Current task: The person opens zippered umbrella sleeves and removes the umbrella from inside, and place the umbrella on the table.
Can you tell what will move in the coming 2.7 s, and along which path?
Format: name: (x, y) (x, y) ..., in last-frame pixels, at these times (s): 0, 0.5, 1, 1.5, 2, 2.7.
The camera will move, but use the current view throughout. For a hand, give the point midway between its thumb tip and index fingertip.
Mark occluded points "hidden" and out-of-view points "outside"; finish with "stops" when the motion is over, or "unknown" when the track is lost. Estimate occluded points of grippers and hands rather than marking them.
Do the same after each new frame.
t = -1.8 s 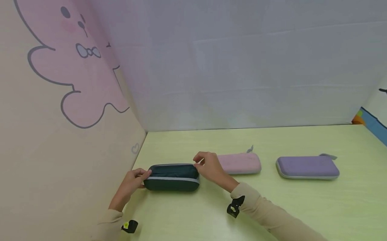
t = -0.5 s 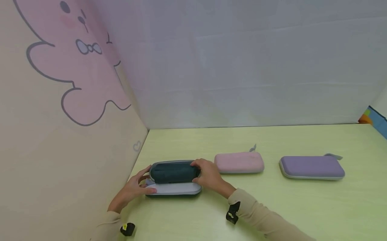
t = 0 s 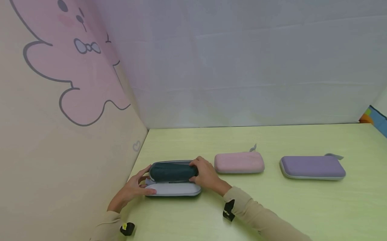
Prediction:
dark green folded umbrella: (174, 172) (173, 173) (174, 172) (174, 173) (174, 169) (173, 155)
right hand: (188, 173) (184, 175) (183, 172) (185, 169) (189, 164) (190, 151)

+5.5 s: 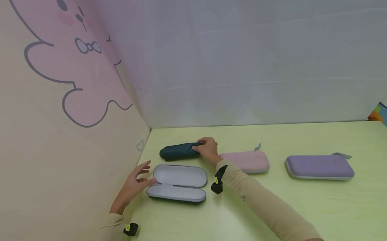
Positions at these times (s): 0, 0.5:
left hand: (152, 170) (154, 158)
right hand: (194, 144) (198, 137)

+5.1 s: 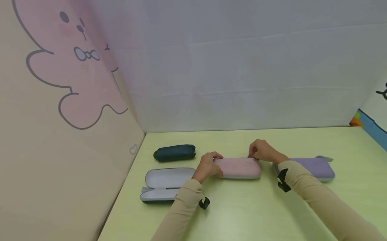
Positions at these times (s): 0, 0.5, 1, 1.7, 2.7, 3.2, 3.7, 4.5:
right hand: (251, 156) (252, 158) (256, 158) (257, 159) (261, 164) (262, 166) (263, 169) (264, 174)

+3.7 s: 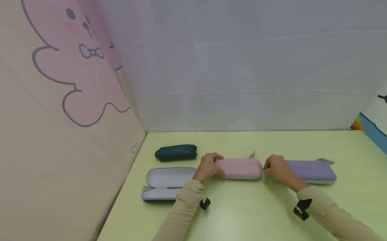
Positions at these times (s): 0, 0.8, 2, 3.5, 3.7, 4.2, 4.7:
right hand: (265, 170) (266, 175) (264, 180) (254, 183) (253, 183) (247, 182) (244, 182)

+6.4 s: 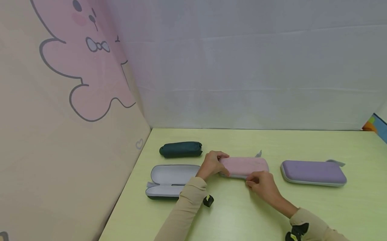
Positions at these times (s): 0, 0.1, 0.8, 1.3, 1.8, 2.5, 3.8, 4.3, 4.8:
right hand: (245, 182) (245, 182) (242, 182) (241, 182) (239, 181) (237, 181) (235, 182) stops

